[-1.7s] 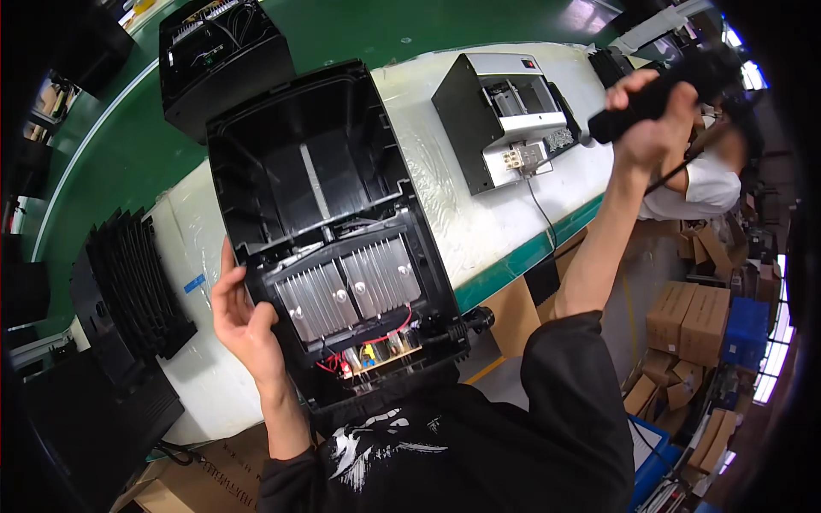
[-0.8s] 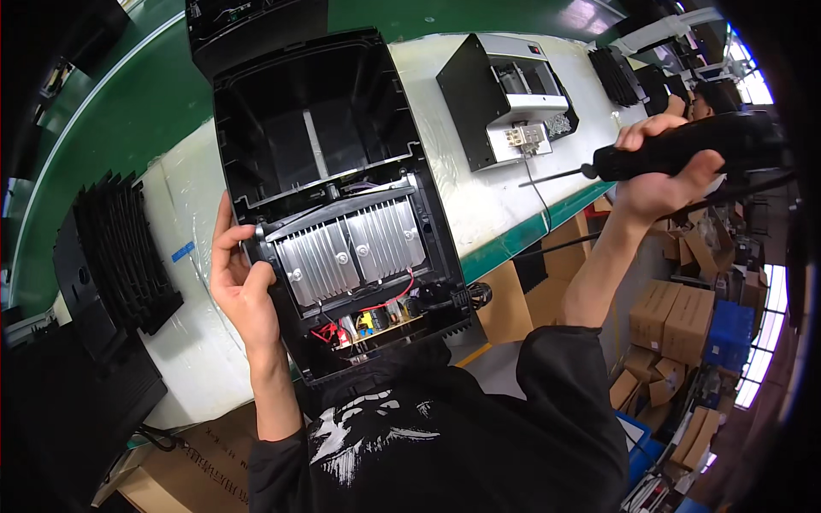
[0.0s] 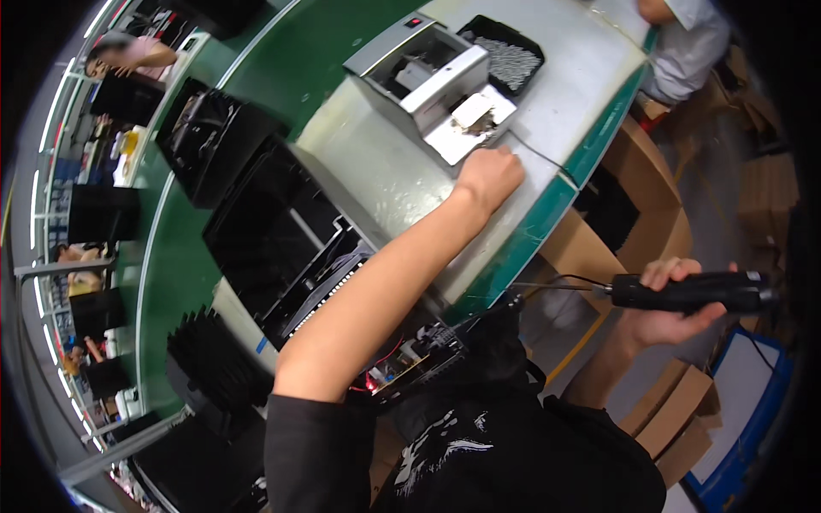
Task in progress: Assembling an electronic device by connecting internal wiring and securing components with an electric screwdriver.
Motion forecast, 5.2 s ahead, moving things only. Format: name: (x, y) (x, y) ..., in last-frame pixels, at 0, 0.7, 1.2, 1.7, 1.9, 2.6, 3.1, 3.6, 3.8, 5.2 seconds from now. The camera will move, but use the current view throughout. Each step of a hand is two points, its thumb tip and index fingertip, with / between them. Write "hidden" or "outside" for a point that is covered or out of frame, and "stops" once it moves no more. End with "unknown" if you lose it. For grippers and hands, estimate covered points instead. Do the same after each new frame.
black open device housing with heat sinks: (314, 263) (314, 263) (314, 263) (314, 263) (314, 263) (314, 263) (328, 311) (326, 315) (324, 314) (336, 321)
black electric screwdriver: (680, 292) (724, 318) (640, 429) (621, 425) (625, 422) (699, 440) (424, 206) (333, 219) (236, 295) (287, 247)
left hand: (498, 176)/(501, 171) (460, 218)/(466, 196) (297, 393)/(297, 378) (288, 393)/(299, 385) (291, 392)/(301, 384) (338, 408)/(310, 387) (333, 390)/(284, 346) (333, 392)/(287, 347) (335, 392)/(285, 348) (322, 362)/(298, 300)
right hand: (721, 319)/(728, 259) (757, 381)/(770, 309) unknown

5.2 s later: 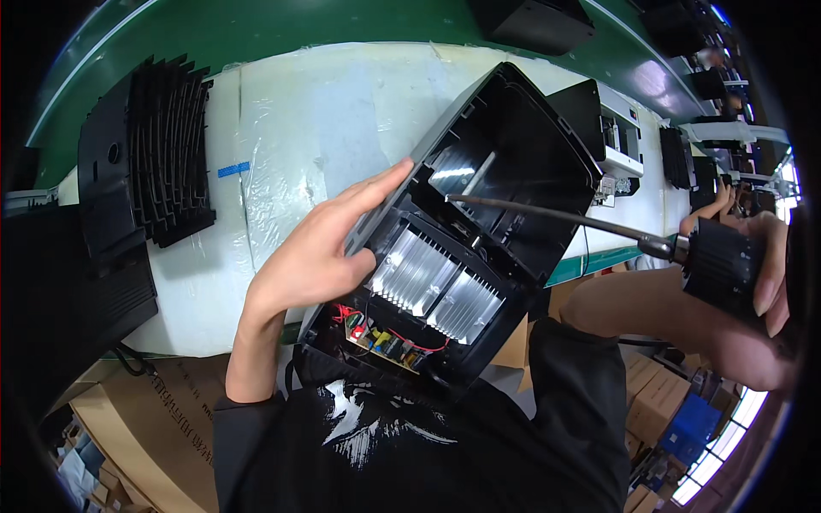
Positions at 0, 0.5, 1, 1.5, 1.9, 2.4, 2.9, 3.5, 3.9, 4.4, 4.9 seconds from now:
black open device housing with heat sinks: (459, 231) (482, 226) (482, 226) (437, 236) (438, 231) (431, 234) (425, 237) (424, 243) (420, 242) (421, 254) (441, 233)
black electric screwdriver: (734, 272) (710, 361) (700, 358) (722, 209) (707, 161) (683, 139) (583, 81) (561, 84) (522, 81) (520, 72) (740, 313)
left hand: (364, 255)/(412, 169) (423, 283)/(439, 256) (382, 295)/(399, 206) (305, 243)/(356, 184) (304, 239)/(354, 179) unknown
right hand: (769, 388)/(772, 336) (745, 403)/(761, 394) (741, 439)/(750, 403) unknown

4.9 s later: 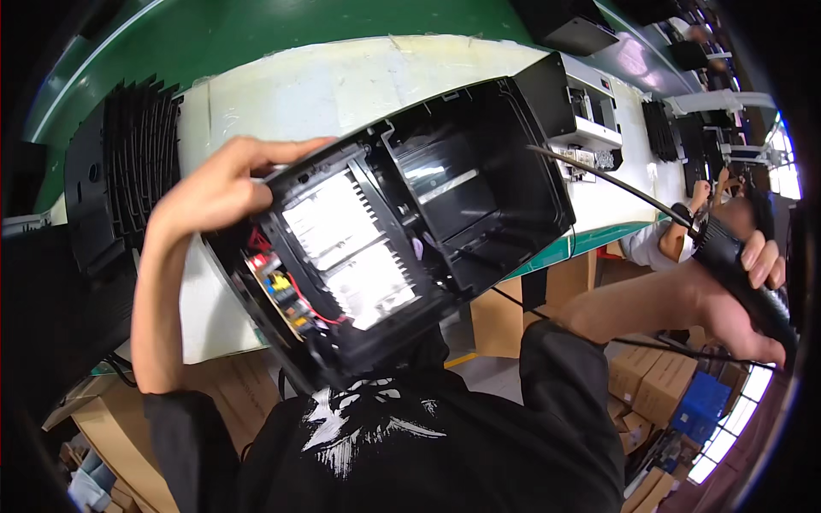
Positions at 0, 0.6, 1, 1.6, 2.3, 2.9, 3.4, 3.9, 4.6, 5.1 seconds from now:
black open device housing with heat sinks: (391, 218) (433, 211) (409, 199) (426, 197) (424, 165) (417, 167) (419, 174) (418, 175) (416, 183) (410, 168)
black electric screwdriver: (741, 276) (704, 298) (699, 315) (687, 277) (686, 189) (702, 194) (680, 349) (639, 325) (626, 318) (712, 358)
left hand: (255, 205)/(325, 149) (434, 82)/(468, 105) (467, 91)/(489, 122) (330, 258)/(308, 179) (322, 187)/(329, 139) (329, 186)/(337, 154) (324, 186)/(326, 151) (324, 186)/(328, 148) (338, 185)/(344, 160) (327, 191)/(328, 170)
right hand: (770, 365)/(768, 282) (719, 361)/(717, 289) (711, 382)/(711, 307) (735, 346)/(734, 271) (743, 224)/(704, 172) (750, 201)/(718, 173) (726, 429)/(728, 353) (659, 439)/(639, 317) (662, 395)/(716, 274) (738, 431)/(742, 374)

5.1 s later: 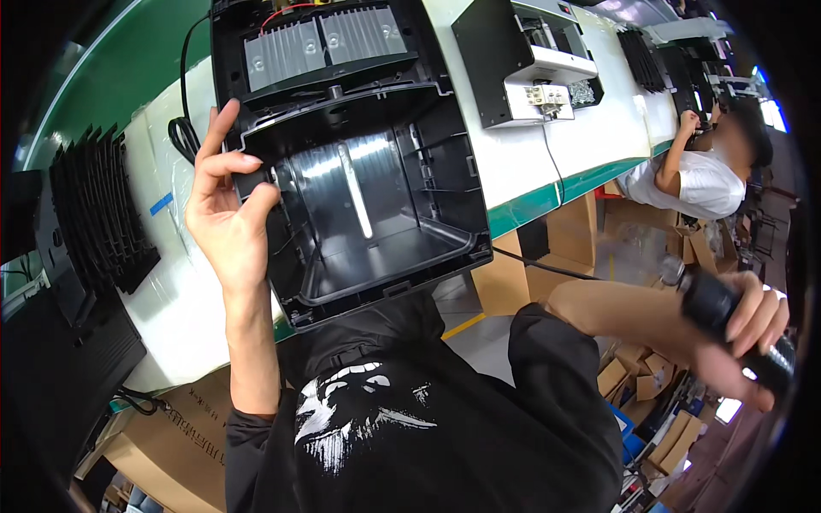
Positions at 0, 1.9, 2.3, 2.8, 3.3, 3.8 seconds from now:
black open device housing with heat sinks: (346, 141) (379, 153) (382, 150) (378, 153) (357, 148) (349, 114)
black electric screwdriver: (731, 323) (671, 419) (544, 434) (494, 437) (441, 431) (540, 416)
left hand: (267, 185)/(257, 165) (320, 196)/(327, 188) (319, 190)/(336, 182) (318, 192)/(335, 183) (328, 193)/(331, 194) (331, 192)/(336, 189)
right hand: (758, 412)/(764, 345) (694, 497)/(702, 477) (524, 480)/(575, 461) (501, 460)/(557, 392) (483, 489)/(558, 354) (550, 488)/(665, 317)

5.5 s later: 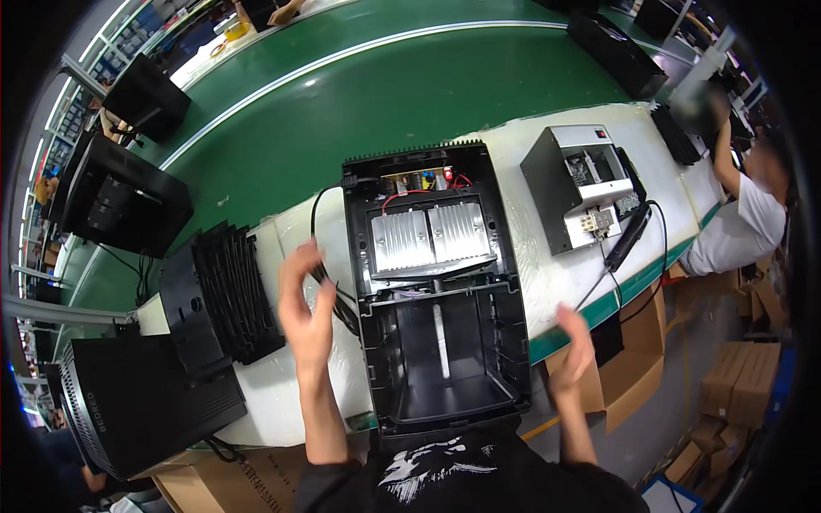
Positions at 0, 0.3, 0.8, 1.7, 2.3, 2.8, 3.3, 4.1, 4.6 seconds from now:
black open device housing with heat sinks: (439, 289) (440, 284) (438, 285) (465, 279) (345, 58) (341, 52) (320, 63) (339, 42) (339, 42)
bundled black power cord: (344, 308) (344, 308) (344, 308) (344, 308) (344, 308) (412, 235) (503, 101) stops
left hand: (336, 282)/(327, 252) (393, 162)/(389, 154) (393, 151)/(381, 144) (378, 148)/(364, 143) (301, 148)/(319, 127) (437, 256)/(399, 223) (484, 148)/(487, 145) (397, 255)/(405, 245) (387, 255)/(396, 248)
right hand: (579, 338)/(570, 313) (528, 385)/(532, 345) (533, 387)/(528, 339) (565, 366)/(569, 319) (245, 14)/outside (296, 4)/outside (325, 1)/(263, 1) (373, 146)/(355, 109) (405, 314)/(380, 295)

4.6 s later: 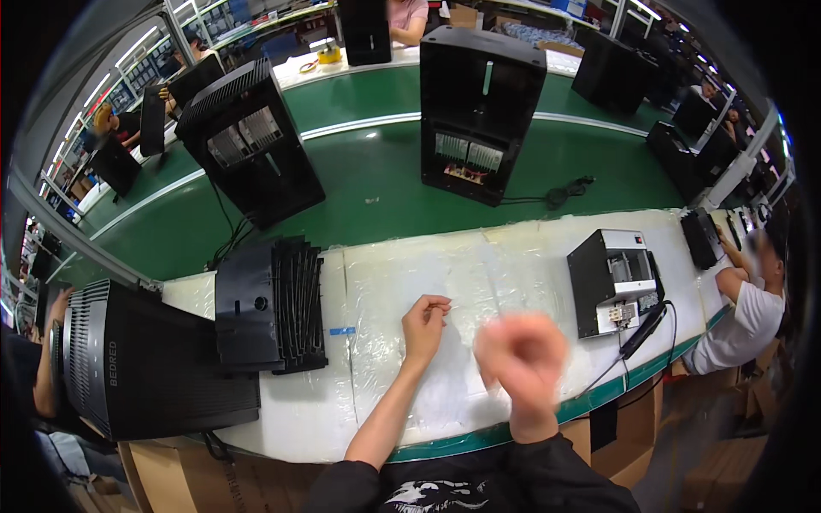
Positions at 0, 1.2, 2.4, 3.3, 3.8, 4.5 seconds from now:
black open device housing with heat sinks: (477, 118) (489, 110) (534, 106) stops
right hand: (500, 346)/(484, 328) (538, 44)/(571, 53) (575, 81)/(585, 72) (500, 214)/(515, 194) unknown

